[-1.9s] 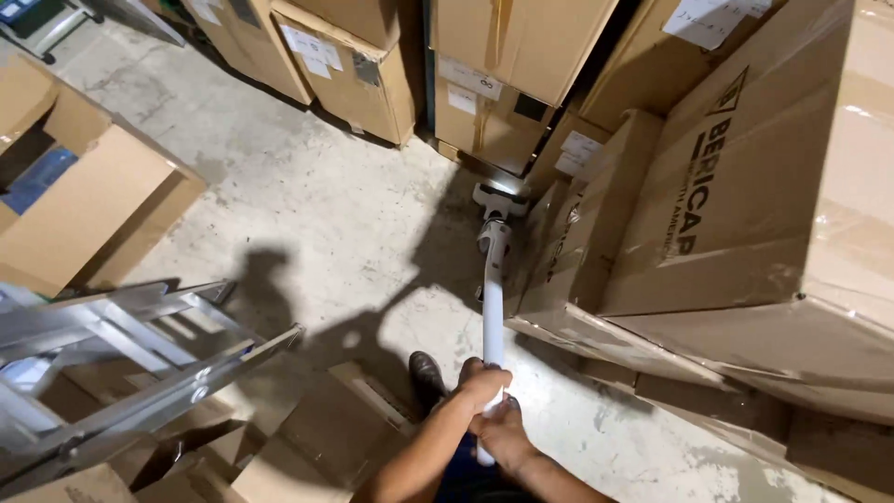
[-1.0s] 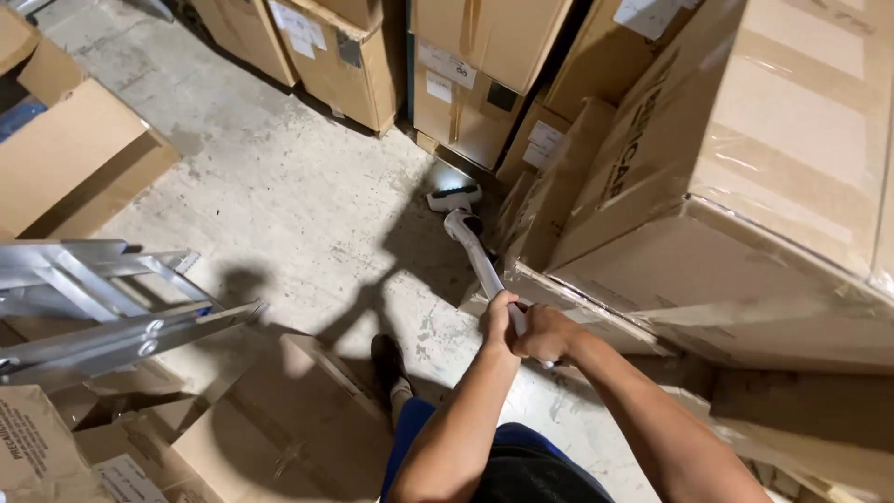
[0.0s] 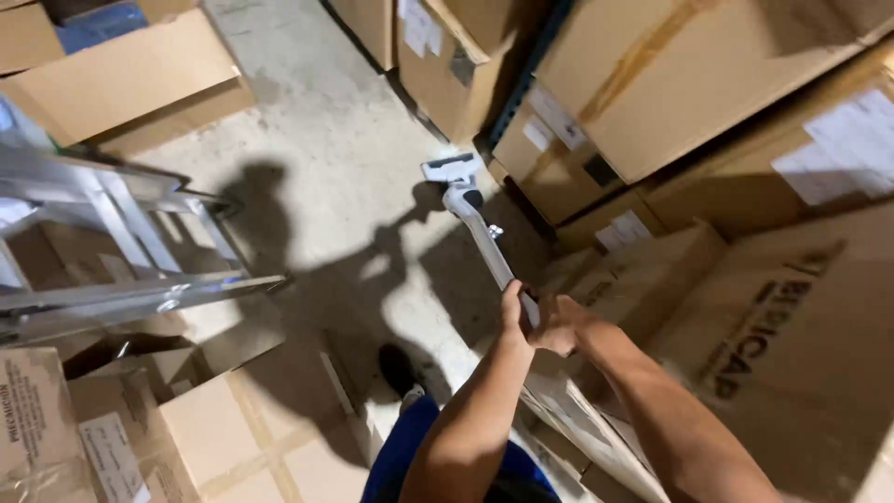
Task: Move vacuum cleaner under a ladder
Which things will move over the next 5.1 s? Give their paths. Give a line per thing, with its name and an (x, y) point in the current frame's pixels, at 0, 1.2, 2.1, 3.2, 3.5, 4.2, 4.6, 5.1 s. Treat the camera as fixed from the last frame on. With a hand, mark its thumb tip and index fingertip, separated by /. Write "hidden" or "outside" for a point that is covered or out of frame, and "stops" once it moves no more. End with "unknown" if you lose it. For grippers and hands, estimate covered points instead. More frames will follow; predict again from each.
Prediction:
white stick vacuum cleaner: (486, 245) (469, 185) (428, 39) outside outside outside outside outside
left hand: (533, 283)/(538, 293) (510, 207)/(521, 219) (479, 82)/(479, 91) outside outside outside outside outside
right hand: (534, 348)/(543, 336) (524, 261)/(530, 248) (481, 101)/(488, 109) outside outside outside outside outside

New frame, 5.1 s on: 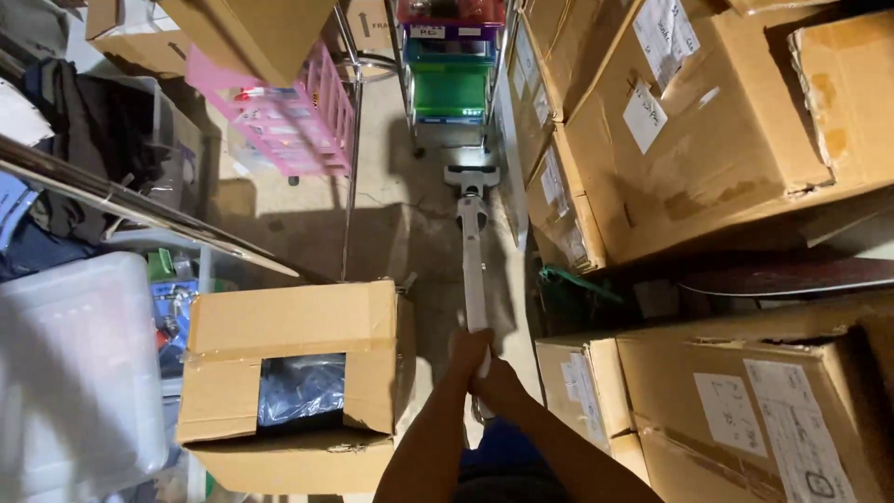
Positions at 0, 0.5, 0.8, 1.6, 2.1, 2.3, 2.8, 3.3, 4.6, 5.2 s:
white stick vacuum cleaner: (474, 277) (447, 276) (425, 277) (428, 285) (423, 345) (427, 373) (474, 454) outside outside outside
left hand: (492, 336)/(487, 341) (473, 340)/(474, 348) (460, 340)/(457, 346) (472, 331)/(469, 339) (467, 409)/(465, 408) (485, 435)/(476, 437) outside outside outside outside
right hand: (465, 383)/(471, 374) (452, 389)/(453, 385) (445, 397)/(449, 394) (463, 386)/(468, 385) (446, 466)/(464, 473) (445, 483)/outside outside outside outside outside

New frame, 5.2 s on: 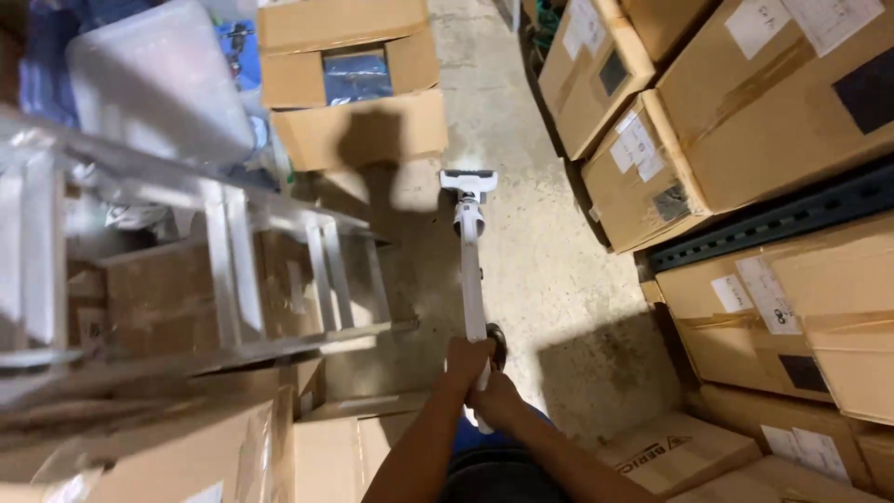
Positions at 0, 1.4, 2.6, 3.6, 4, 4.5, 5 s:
white stick vacuum cleaner: (471, 277) (432, 348) outside outside outside outside outside
left hand: (491, 351)/(487, 354) (475, 413)/(461, 401) outside outside outside outside outside
right hand: (469, 398)/(468, 395) (439, 457)/(453, 455) outside outside outside outside outside

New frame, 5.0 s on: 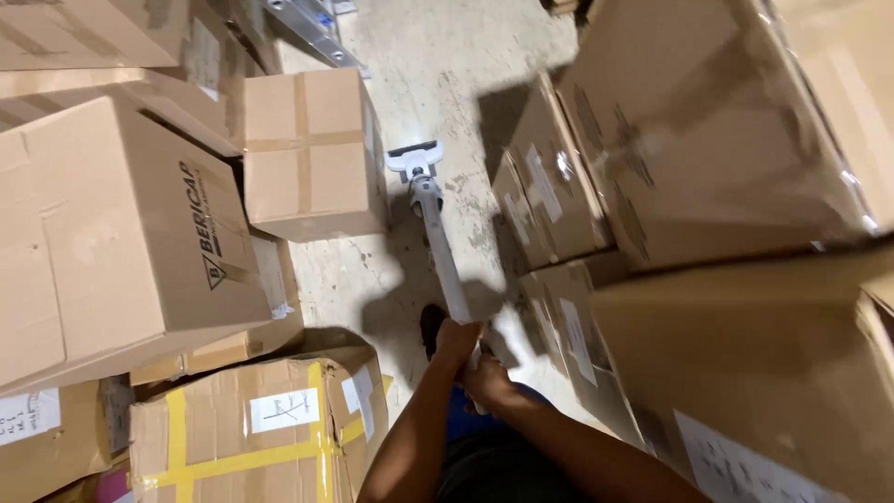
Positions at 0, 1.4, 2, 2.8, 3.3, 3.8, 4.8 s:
white stick vacuum cleaner: (441, 254) (463, 463) outside outside outside outside (393, 435)
left hand: (480, 331)/(468, 336) outside outside outside outside outside (436, 444)/(451, 452)
right hand: (454, 370)/(477, 347) outside outside outside outside outside outside

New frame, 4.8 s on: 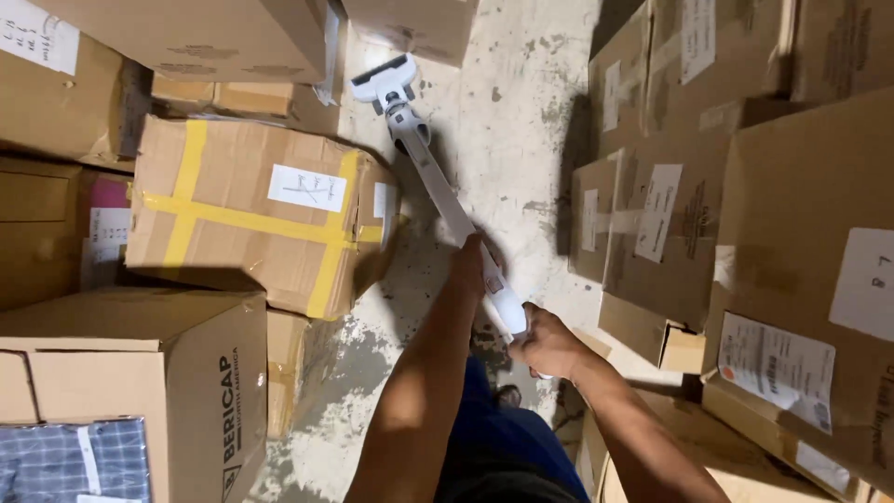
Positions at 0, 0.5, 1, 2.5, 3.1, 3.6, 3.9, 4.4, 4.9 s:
white stick vacuum cleaner: (447, 204) (446, 248) (471, 338) outside outside outside outside outside outside
left hand: (482, 236)/(493, 251) (476, 283)/(476, 298) (500, 366)/(494, 365) outside outside outside outside outside outside
right hand: (514, 349)/(515, 334) (501, 413)/(504, 396) outside/(522, 484) outside outside outside outside outside outside

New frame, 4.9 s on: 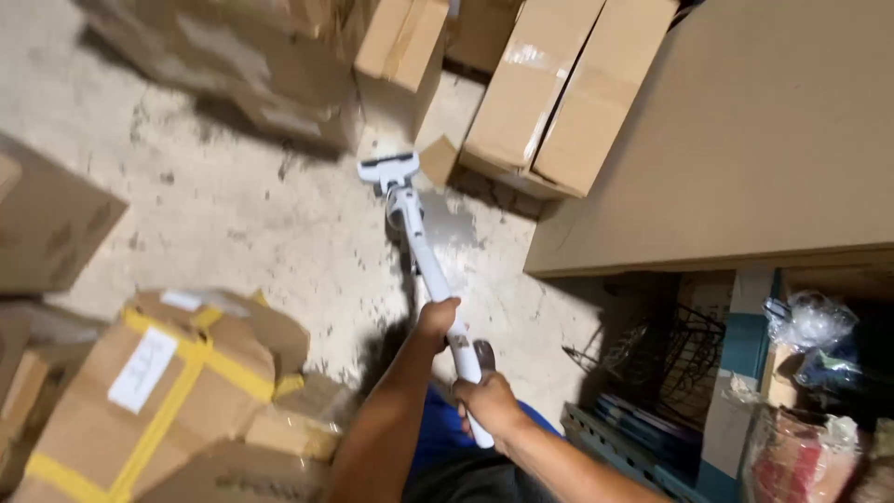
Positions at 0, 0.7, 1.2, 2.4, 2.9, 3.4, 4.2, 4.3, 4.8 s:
white stick vacuum cleaner: (429, 268) (414, 278) (499, 355) (566, 387) (579, 428) (601, 481) outside outside (482, 396)
left hand: (458, 299)/(455, 308) (456, 313)/(459, 321) (528, 378)/(523, 379) (573, 417)/(559, 422) (583, 453)/(565, 453) (614, 493)/(607, 496) outside outside (529, 399)/(536, 403)
right hand: (456, 391)/(459, 397) (443, 410)/(449, 408) outside outside outside outside outside outside outside

